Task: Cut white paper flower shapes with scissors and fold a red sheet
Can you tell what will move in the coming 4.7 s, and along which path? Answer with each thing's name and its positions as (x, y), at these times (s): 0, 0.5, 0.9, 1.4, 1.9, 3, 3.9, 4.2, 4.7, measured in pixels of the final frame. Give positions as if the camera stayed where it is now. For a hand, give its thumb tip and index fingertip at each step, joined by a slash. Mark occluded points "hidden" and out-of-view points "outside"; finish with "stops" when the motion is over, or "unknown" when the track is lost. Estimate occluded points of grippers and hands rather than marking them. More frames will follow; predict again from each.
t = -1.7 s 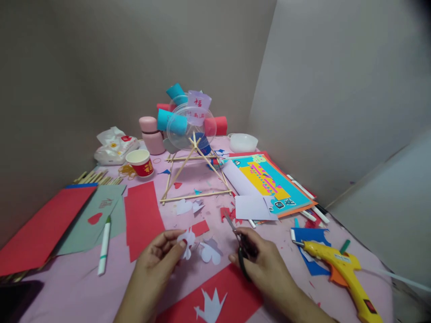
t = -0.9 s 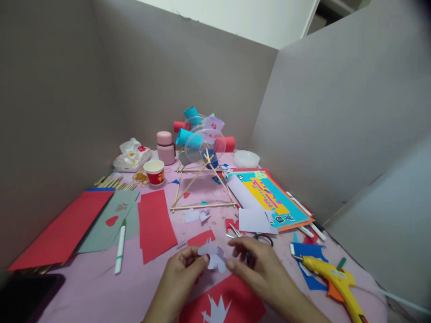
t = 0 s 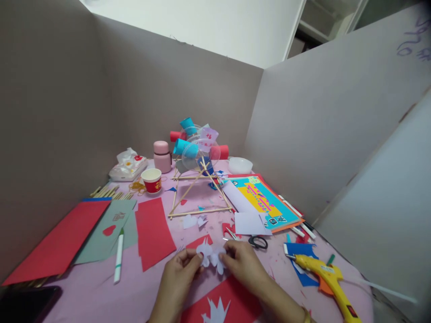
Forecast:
left hand: (206, 252)/(203, 260) (207, 254)/(202, 251) (217, 262)/(218, 259) (212, 258)/(213, 258) (219, 265)/(216, 272) (210, 254)/(208, 258) (214, 256)/(207, 271) (218, 261)/(212, 262) (216, 259)/(213, 265)
right hand: (223, 258)/(227, 265) (226, 246)/(226, 249) (222, 253)/(223, 258) (220, 253)/(222, 256) (220, 258)/(218, 262) (219, 262)/(216, 268) (218, 264)/(213, 264) (219, 260)/(218, 262) (214, 261)/(217, 269)

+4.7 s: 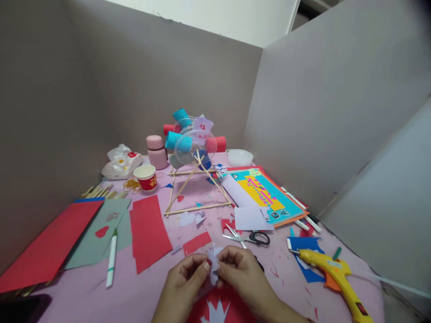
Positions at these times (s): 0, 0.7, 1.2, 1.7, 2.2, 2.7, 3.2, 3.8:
black-handled scissors: (246, 240) (246, 240) (246, 240) (246, 240) (246, 240) (249, 245) (246, 246) (231, 251)
white paper flower cutout: (213, 264) (212, 260) (211, 263) (211, 262) (211, 265) (213, 256) (207, 256) (212, 261)
left hand: (212, 261)/(211, 266) (207, 259)/(205, 268) (204, 251)/(205, 273) (212, 259)/(208, 272) (205, 254)/(202, 264) (206, 253)/(201, 263) (196, 249)/(191, 253) (212, 263)/(205, 272)
right hand: (209, 264)/(214, 271) (210, 277)/(212, 282) (219, 264)/(212, 274) (214, 265)/(214, 273) (214, 281)/(218, 288) (242, 236)/(238, 233) (258, 260)/(244, 240) (221, 269)/(227, 249)

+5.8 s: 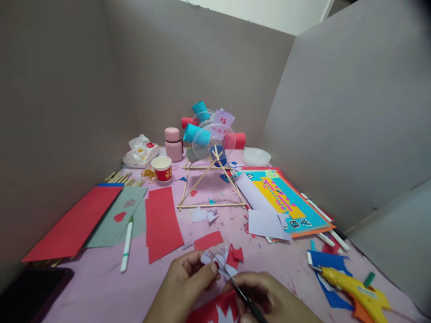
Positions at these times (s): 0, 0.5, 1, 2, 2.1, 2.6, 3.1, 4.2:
left hand: (222, 263)/(215, 280) (220, 265)/(214, 279) (221, 259)/(218, 272) (224, 261)/(219, 265) (224, 261)/(219, 266) (224, 260)/(219, 266) (224, 259)/(217, 264) (217, 255)/(210, 263)
right hand: outside/(222, 302) outside/(230, 306) outside/(230, 301) (229, 312)/(218, 287) (229, 313)/(218, 289) (230, 313)/(220, 293) (230, 310)/(220, 289) (228, 313)/(217, 292)

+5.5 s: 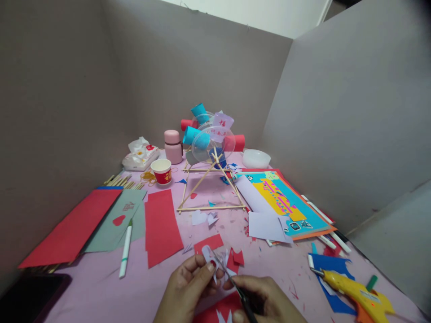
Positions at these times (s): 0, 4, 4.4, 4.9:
black-handled scissors: (235, 285) (256, 264) (266, 253) (252, 269)
white paper flower cutout: (212, 260) (237, 281) (251, 282) (234, 276)
left hand: (219, 263)/(217, 274) (242, 288)/(238, 310) (243, 293)/(240, 306) (233, 279)/(229, 294)
right hand: outside/(218, 296) (235, 283)/(239, 255) (251, 266)/(253, 243) (235, 299)/(238, 262)

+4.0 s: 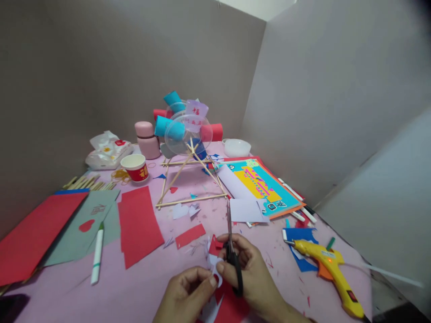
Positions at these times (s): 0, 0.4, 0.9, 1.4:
black-handled scissors: (232, 249) (242, 237) (229, 253) (224, 257)
white paper flower cutout: (214, 267) (228, 265) (212, 263) (210, 269)
left hand: (219, 272)/(217, 292) (221, 276)/(220, 288) (212, 265)/(209, 280) (208, 261)/(205, 274)
right hand: (211, 269)/(216, 242) (227, 250)/(230, 229) (211, 284)/(216, 249) (210, 290)/(209, 257)

